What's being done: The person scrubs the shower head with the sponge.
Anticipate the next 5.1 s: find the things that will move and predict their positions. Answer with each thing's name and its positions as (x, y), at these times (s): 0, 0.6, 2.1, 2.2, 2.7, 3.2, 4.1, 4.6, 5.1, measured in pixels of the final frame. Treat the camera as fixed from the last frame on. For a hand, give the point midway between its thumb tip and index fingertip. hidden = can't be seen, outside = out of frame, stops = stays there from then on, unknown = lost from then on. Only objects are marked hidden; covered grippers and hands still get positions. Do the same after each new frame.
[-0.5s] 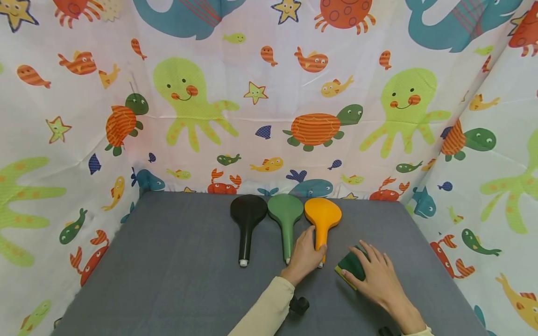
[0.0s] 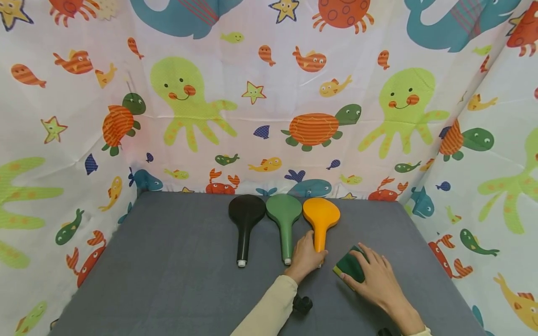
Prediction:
orange shower head: (320, 222) (322, 224) (318, 216) (316, 215) (296, 209) (287, 210) (279, 214) stops
green and yellow sponge: (351, 267) (350, 266) (353, 258) (353, 255) (345, 240) (327, 226) (297, 224) (291, 231) (299, 224)
left hand: (321, 239) (325, 245) (311, 238) (307, 237) (288, 236) (277, 238) (267, 244) stops
right hand: (346, 261) (346, 265) (350, 256) (350, 254) (344, 242) (325, 229) (294, 229) (287, 237) (298, 230)

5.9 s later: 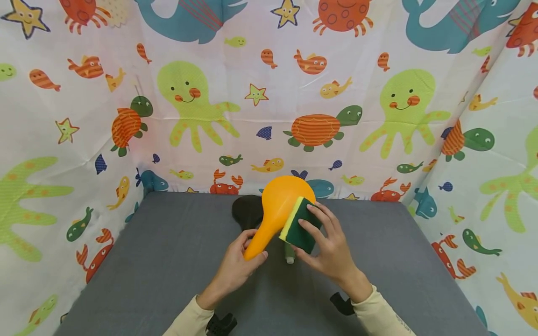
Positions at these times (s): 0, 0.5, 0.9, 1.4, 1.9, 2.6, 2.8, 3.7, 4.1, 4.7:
orange shower head: (278, 210) (277, 213) (278, 216) (277, 216) (277, 222) (278, 226) (279, 231) (279, 233) (283, 240) (284, 239)
green and yellow sponge: (301, 225) (315, 217) (314, 221) (307, 228) (318, 219) (316, 222) (320, 218) (310, 224) (320, 215) (310, 222)
left hand: (267, 242) (263, 245) (262, 247) (261, 248) (258, 253) (259, 256) (259, 259) (259, 259) (261, 266) (262, 263)
right hand: (299, 232) (313, 223) (311, 228) (305, 235) (317, 224) (316, 228) (319, 223) (308, 231) (318, 221) (307, 228)

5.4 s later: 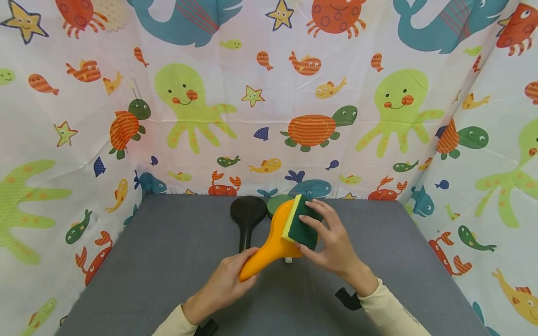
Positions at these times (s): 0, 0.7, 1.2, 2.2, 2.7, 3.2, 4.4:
orange shower head: (282, 237) (281, 238) (283, 234) (284, 229) (284, 224) (280, 213) (276, 202)
green and yellow sponge: (303, 222) (305, 214) (294, 223) (294, 220) (293, 221) (304, 209) hidden
left hand: (263, 262) (261, 261) (263, 257) (265, 252) (266, 247) (262, 242) (263, 233)

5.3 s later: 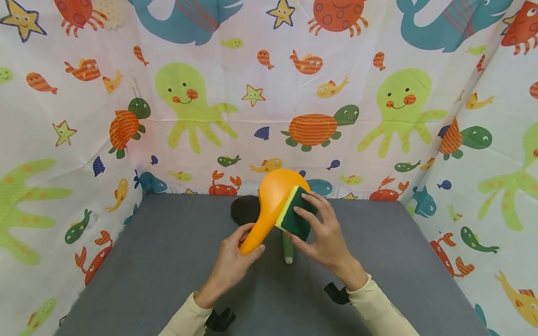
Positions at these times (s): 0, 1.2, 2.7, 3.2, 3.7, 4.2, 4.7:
orange shower head: (276, 203) (273, 206) (271, 208) (275, 211) (275, 210) (273, 218) (272, 226)
green and yellow sponge: (297, 214) (300, 218) (300, 217) (306, 213) (310, 214) (318, 215) (325, 217)
left hand: (264, 235) (262, 237) (260, 234) (263, 240) (262, 241) (252, 250) (248, 256)
right hand: (294, 221) (297, 225) (299, 225) (304, 221) (310, 222) (321, 220) (330, 217)

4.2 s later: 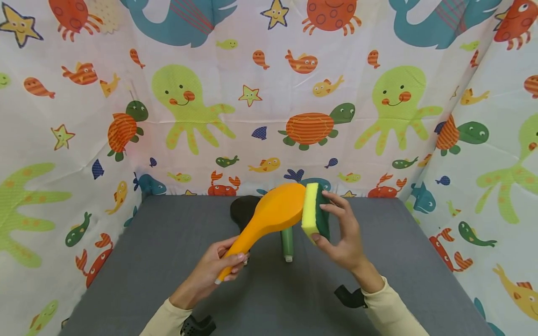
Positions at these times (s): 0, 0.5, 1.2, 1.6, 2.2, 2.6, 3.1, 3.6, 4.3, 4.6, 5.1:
orange shower head: (271, 217) (270, 224) (269, 223) (270, 227) (275, 238) (275, 238) (272, 235) (269, 226) (269, 210) (269, 210) (273, 206)
green and yellow sponge: (315, 213) (322, 215) (319, 219) (321, 220) (323, 224) (319, 222) (307, 221) (294, 223) (288, 223) stops
left hand: (250, 249) (246, 255) (247, 251) (247, 253) (251, 263) (251, 263) (251, 260) (252, 253) (253, 234) (260, 236) (259, 231)
right hand: (318, 218) (327, 214) (320, 222) (323, 223) (324, 225) (319, 224) (305, 230) (290, 231) (284, 231) (285, 230) (283, 234)

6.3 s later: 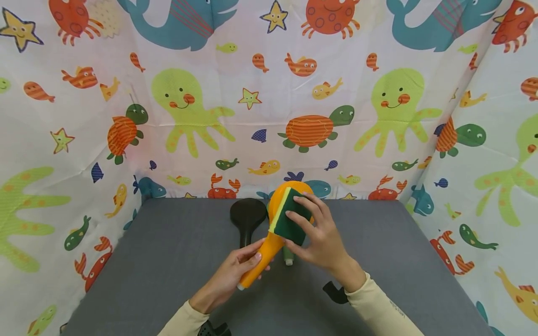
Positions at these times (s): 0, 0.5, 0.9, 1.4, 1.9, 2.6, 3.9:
orange shower head: (281, 222) (281, 222) (278, 207) (277, 200) (274, 194) (269, 191) (270, 191)
green and yellow sponge: (291, 216) (291, 211) (282, 223) (288, 216) (280, 230) (274, 240) (275, 245)
left hand: (268, 244) (269, 244) (266, 232) (267, 226) (266, 221) (262, 216) (262, 215)
right hand: (288, 224) (287, 220) (279, 232) (284, 226) (276, 241) (272, 250) (272, 254)

